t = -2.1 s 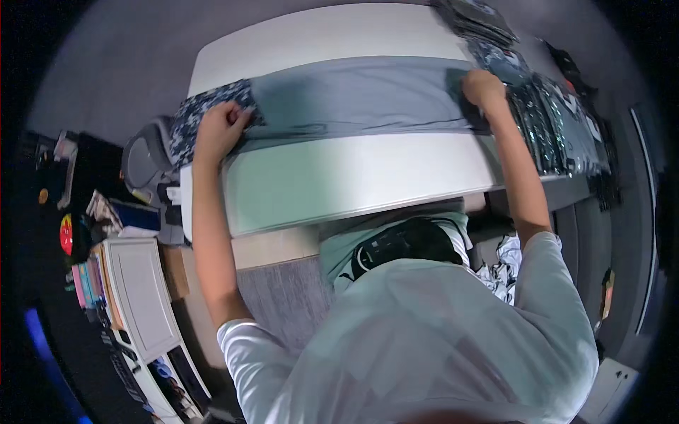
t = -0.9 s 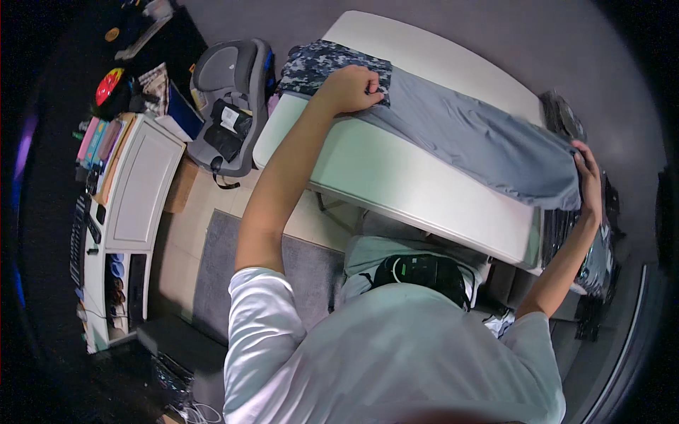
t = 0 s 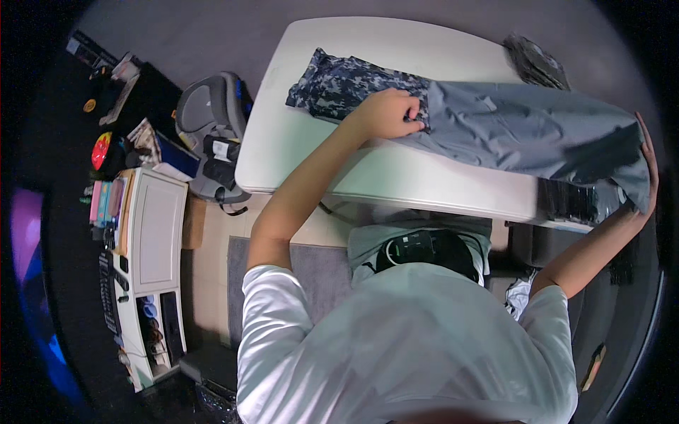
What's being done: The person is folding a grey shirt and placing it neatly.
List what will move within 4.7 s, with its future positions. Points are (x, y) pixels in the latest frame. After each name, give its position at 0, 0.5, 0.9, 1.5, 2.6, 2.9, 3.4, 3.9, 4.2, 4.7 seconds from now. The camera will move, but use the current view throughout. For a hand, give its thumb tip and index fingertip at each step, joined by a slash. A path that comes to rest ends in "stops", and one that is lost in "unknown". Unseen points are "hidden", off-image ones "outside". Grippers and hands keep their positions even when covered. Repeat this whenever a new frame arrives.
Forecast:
grey shirt with camouflage sleeves: (483, 122) (508, 154) (443, 123) (410, 117) (431, 128) (428, 129) (431, 125) (436, 128) (442, 124) (429, 124)
left hand: (420, 124)/(407, 114) (460, 141)/(453, 125) (386, 37)/(407, 66) (350, 96)/(362, 62) (376, 65)/(365, 60) (374, 67)/(359, 62) (375, 63)/(359, 59) (376, 59)/(362, 51) (458, 158)/(468, 144) (471, 187)/(479, 171)
right hand: (644, 141)/(636, 115) (635, 148)/(625, 110) (418, 57)/(425, 32) (463, 123)/(465, 103) (456, 114)/(472, 91) (465, 133)/(484, 109) (477, 156)/(496, 126) (499, 165)/(494, 145) (493, 201)/(497, 189) (495, 144)/(509, 165)

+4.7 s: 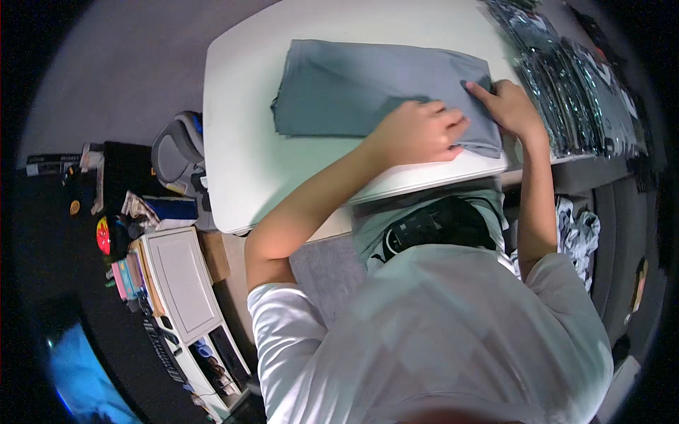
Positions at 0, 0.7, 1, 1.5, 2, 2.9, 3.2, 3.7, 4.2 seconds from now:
grey shirt with camouflage sleeves: (384, 91) (389, 95) (419, 94) (378, 92) (369, 99) (329, 28) (341, 41) (355, 55) (356, 57)
left hand: (455, 147)/(459, 126) (356, 68)/(351, 57) (367, 70)/(365, 55) (335, 71)/(319, 65) (309, 62)/(312, 71) (284, 31)/(265, 18) (306, 76)/(316, 55) (299, 47)/(289, 68) (310, 46)/(297, 60)
right hand: (469, 86)/(494, 103) (481, 89)/(471, 82) (515, 85)/(508, 74) (406, 27)/(418, 25) (318, 48)/(310, 46) outside (404, 46)/(383, 34) (394, 26)/(410, 35) (383, 11)/(384, 22)

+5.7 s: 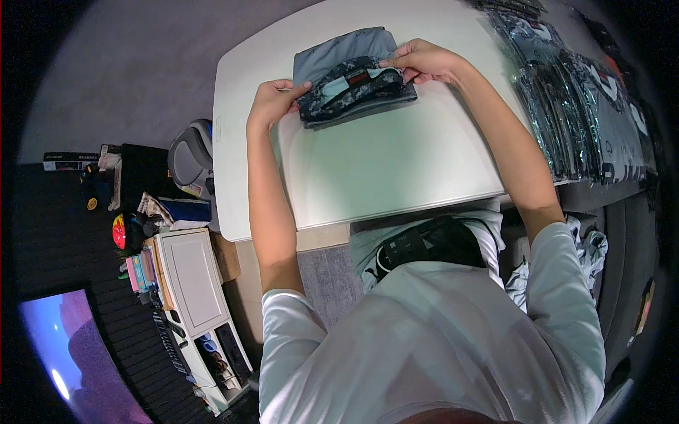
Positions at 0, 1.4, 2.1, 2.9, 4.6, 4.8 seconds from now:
grey shirt with camouflage sleeves: (352, 77) (352, 78) (353, 77) (354, 78) (314, 31) (361, 78)
left hand: (310, 84)/(303, 94) (312, 99)/(297, 73) (317, 112)/(300, 72) (297, 56)/(298, 52) outside (250, 45)/(236, 50)
right hand: (381, 64)/(393, 72) (389, 74)/(401, 78) (375, 34)/(379, 46) (370, 25)/(382, 42) unknown

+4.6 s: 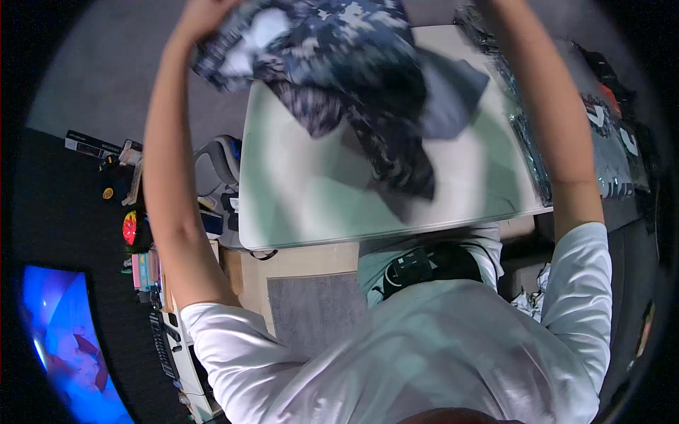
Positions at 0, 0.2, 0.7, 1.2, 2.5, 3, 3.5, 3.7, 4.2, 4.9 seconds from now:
grey shirt with camouflage sleeves: (355, 69) (387, 114) (385, 112) (332, 115) (333, 137) (354, 148) (368, 145) (376, 144) (381, 143) (374, 154)
left hand: outside/(230, 6) (295, 71)/(282, 73) (318, 107)/(303, 99) (205, 136)/(220, 131) (280, 226)/(286, 227) (296, 242)/(297, 241) (303, 128)/(292, 112) (302, 104)/(280, 95) (290, 79)/(264, 79) (254, 74)/(251, 76)
right hand: outside (406, 16)/(419, 19) (416, 117)/(427, 109) outside (438, 77)/(440, 70) (479, 134)/(484, 124) (499, 141)/(483, 120) (505, 159)/(501, 144) (462, 164)/(470, 154) (461, 34)/(462, 27)

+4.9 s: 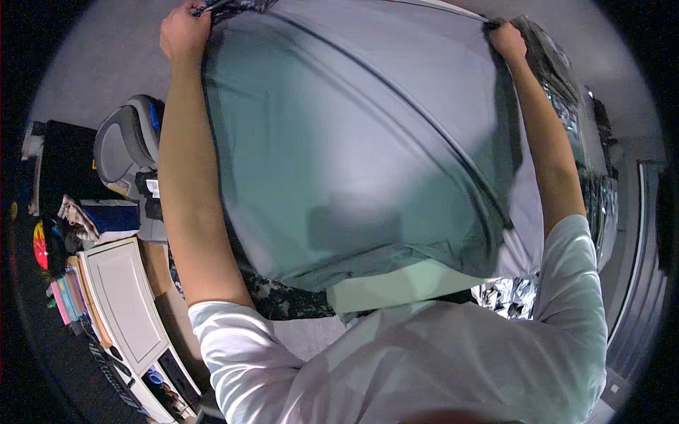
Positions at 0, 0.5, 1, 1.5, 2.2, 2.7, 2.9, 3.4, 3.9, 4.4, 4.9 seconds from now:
grey shirt with camouflage sleeves: (355, 143) (351, 146) (348, 161) (349, 158) (405, 171) (394, 168) (398, 163) (412, 214) (429, 235) (414, 179) (375, 134)
left hand: (197, 5)/(190, 7) (200, 8)/(189, 9) (180, 21)/(171, 19) (191, 27)/(170, 26) (352, 280)/(326, 237) (253, 289)/(208, 285) (236, 296)/(216, 286) (178, 355)/(172, 330) (169, 360)/(167, 334) (93, 258)/(99, 244) (156, 173)/(132, 177)
right hand: (495, 30)/(495, 22) (503, 19)/(504, 17) (489, 14)/(501, 19) (480, 16)/(488, 27) (490, 203)/(501, 163) (509, 248)/(527, 213) (503, 265)/(528, 219) (515, 263)/(528, 236) (540, 257)/(542, 246) (552, 153)/(542, 140) (527, 138)/(528, 125)

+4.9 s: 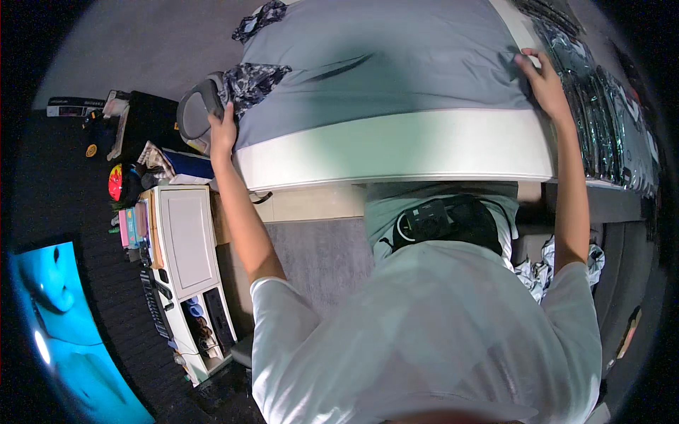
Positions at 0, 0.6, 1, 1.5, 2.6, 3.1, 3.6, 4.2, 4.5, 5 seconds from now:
grey shirt with camouflage sleeves: (377, 61) (391, 67) (394, 67) (400, 57) (407, 59) (367, 59) (358, 57) (351, 66) (360, 55) (367, 55)
left hand: (231, 102)/(212, 112) (213, 103)/(223, 103) (287, 75)/(278, 64) (318, 57)/(307, 59) (312, 54)/(297, 55) (383, 127)/(374, 120) (255, 120)/(251, 131) (212, 133)/(220, 127) (232, 132)/(235, 130) (236, 88)/(230, 83)
right hand: (523, 57)/(528, 51) (550, 105)/(547, 86) (523, 66)/(519, 49) (512, 48)/(515, 44) (510, 48)/(506, 40) (482, 48)/(480, 29) (509, 75)/(516, 52) (491, 62)/(499, 41) (496, 59)/(506, 37) (258, 90)/(258, 68)

